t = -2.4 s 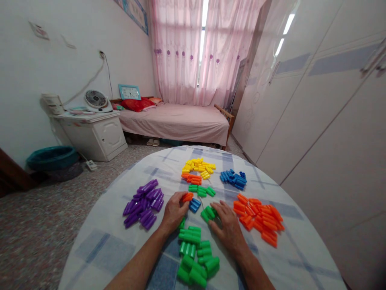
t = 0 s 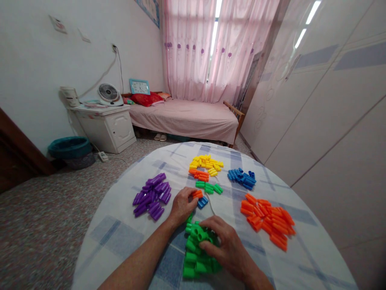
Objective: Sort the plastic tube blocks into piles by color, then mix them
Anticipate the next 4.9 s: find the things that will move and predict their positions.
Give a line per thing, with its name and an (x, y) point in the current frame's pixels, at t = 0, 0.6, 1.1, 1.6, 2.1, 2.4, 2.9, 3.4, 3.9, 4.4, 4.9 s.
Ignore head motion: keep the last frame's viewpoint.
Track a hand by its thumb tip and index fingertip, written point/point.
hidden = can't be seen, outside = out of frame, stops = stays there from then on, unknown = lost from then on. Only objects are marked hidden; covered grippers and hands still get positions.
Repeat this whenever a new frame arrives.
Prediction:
small orange tube block: (198, 194) (197, 194) (197, 194) (198, 193) (197, 194) (197, 193) (197, 194) (199, 194) (204, 193) (231, 188) hidden
green two-tube block: (218, 189) (218, 189) (219, 193) (209, 218) (210, 221) stops
green three-tube block: (209, 188) (209, 188) (209, 188) (209, 188) (209, 188) (209, 192) (215, 208) (225, 235) stops
right hand: (202, 243)/(199, 229) (220, 198)/(218, 190) (217, 195)/(217, 188) (213, 217)/(206, 210) (209, 196)/(207, 184) (210, 197)/(208, 188) (217, 216)/(214, 204) (221, 219)/(217, 214) (206, 197)/(204, 188) (231, 192)/(233, 186) (259, 204)/(259, 197)

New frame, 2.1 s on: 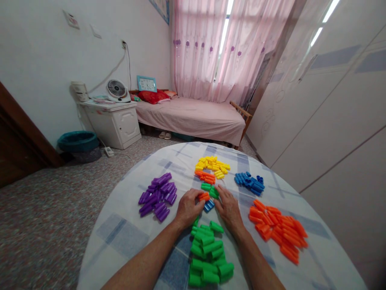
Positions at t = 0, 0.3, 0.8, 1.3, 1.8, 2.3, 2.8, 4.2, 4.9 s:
small orange tube block: (204, 197) (204, 196) (204, 197) (206, 197) (211, 196) (240, 193) hidden hidden hidden
green three-tube block: (213, 193) (215, 195) (222, 213) (232, 242) stops
green two-tube block: (206, 187) (206, 187) (206, 187) (206, 187) (206, 187) (206, 187) (206, 187) (201, 214) hidden
right hand: (216, 199)/(214, 187) (216, 200)/(215, 191) (225, 221)/(222, 208) (229, 225)/(224, 219) (213, 200)/(211, 191) (240, 198)/(242, 191) (269, 212)/(269, 205) (205, 219)/(203, 211) (216, 211)/(208, 202)

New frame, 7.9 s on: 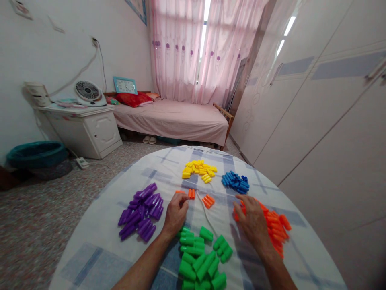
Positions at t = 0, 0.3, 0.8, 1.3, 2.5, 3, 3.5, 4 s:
orange three-tube block: (208, 201) (206, 201) (260, 206) hidden hidden hidden hidden hidden
orange two-tube block: (192, 194) (192, 194) (192, 194) (192, 194) (251, 217) hidden hidden hidden
small orange tube block: (180, 193) (180, 193) (180, 193) (179, 197) (180, 196) (180, 193) (200, 194) (248, 204)
pile of orange tube blocks: (268, 225) (268, 225) (268, 225) (268, 225) (268, 225) (268, 225) (268, 225) (259, 219)
left hand: (187, 202)/(191, 199) (187, 202)/(192, 200) (187, 203)/(192, 201) (185, 200)/(185, 195) (183, 199)/(183, 193) (183, 204)/(183, 205) (184, 207)/(187, 206) (184, 208)/(187, 207)
right hand: (236, 202)/(234, 197) (205, 205)/(204, 197) (258, 204)/(258, 198) (221, 201)/(219, 192) (250, 217)/(246, 210) (186, 200)/(180, 192) (201, 198)/(198, 193) (247, 206)/(244, 198)

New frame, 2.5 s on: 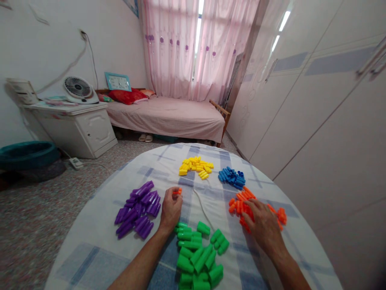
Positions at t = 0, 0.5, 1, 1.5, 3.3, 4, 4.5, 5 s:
small orange tube block: (177, 193) (177, 190) (197, 190) (244, 198) hidden hidden hidden hidden
pile of purple tube blocks: (138, 210) (138, 210) (138, 210) (138, 210) (138, 210) (138, 210) (144, 209) (159, 203)
left hand: (180, 196)/(180, 190) (181, 201)/(181, 201) (182, 203)/(184, 203) (181, 204)/(184, 203) (183, 207)/(187, 206) (178, 235)/(183, 226) (132, 213)/(136, 199) (152, 194)/(153, 186)
right hand: (246, 211)/(242, 204) (184, 196)/(178, 188) (199, 194)/(195, 189) (243, 200)/(241, 192) unknown

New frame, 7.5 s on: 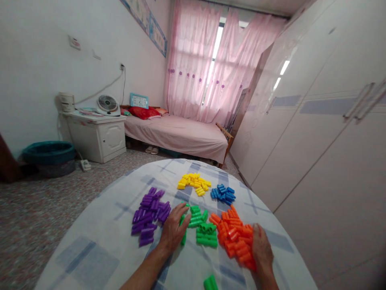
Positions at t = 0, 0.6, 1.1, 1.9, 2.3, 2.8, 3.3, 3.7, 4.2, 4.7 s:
pile of green tube blocks: (199, 225) (194, 227) (194, 226) (187, 217) (189, 216) (189, 216) (192, 220) (193, 228) (191, 225) (194, 232)
pile of orange tube blocks: (234, 235) (211, 226) (219, 239) (209, 209) (215, 214) stops
pile of purple tube blocks: (150, 215) (150, 215) (150, 215) (150, 215) (150, 215) (153, 214) (174, 217) (177, 211) (177, 215) (197, 213)
left hand: (189, 216)/(191, 210) (193, 220)/(194, 209) (191, 217)/(193, 210) (191, 216)/(193, 208) (189, 217)/(192, 210) (146, 202)/(147, 195) (172, 198)/(172, 193) (200, 198)/(202, 191) (171, 195)/(171, 192) (201, 190)/(204, 191)
right hand: (256, 225)/(251, 227) (214, 212)/(210, 203) outside/(236, 260) (205, 210)/(211, 200) (235, 221)/(236, 216) (232, 220)/(233, 216) (231, 220)/(232, 215) stops

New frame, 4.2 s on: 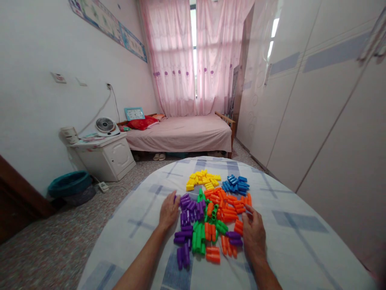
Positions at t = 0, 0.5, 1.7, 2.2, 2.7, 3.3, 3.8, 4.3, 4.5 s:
pile of green tube blocks: (206, 226) (210, 233) (211, 231) (212, 227) stops
pile of purple tube blocks: (189, 218) (207, 214) stops
pile of yellow tube blocks: (203, 180) (203, 180) (203, 180) (209, 180) (209, 185) (213, 192) (209, 197) stops
left hand: (179, 200)/(179, 196) (206, 189)/(211, 188) (199, 220)/(197, 206) (208, 181)/(204, 173) (216, 181)/(212, 175) (222, 197)/(227, 190) (196, 184)/(195, 180) (194, 203)/(199, 195) (192, 200)/(197, 196)

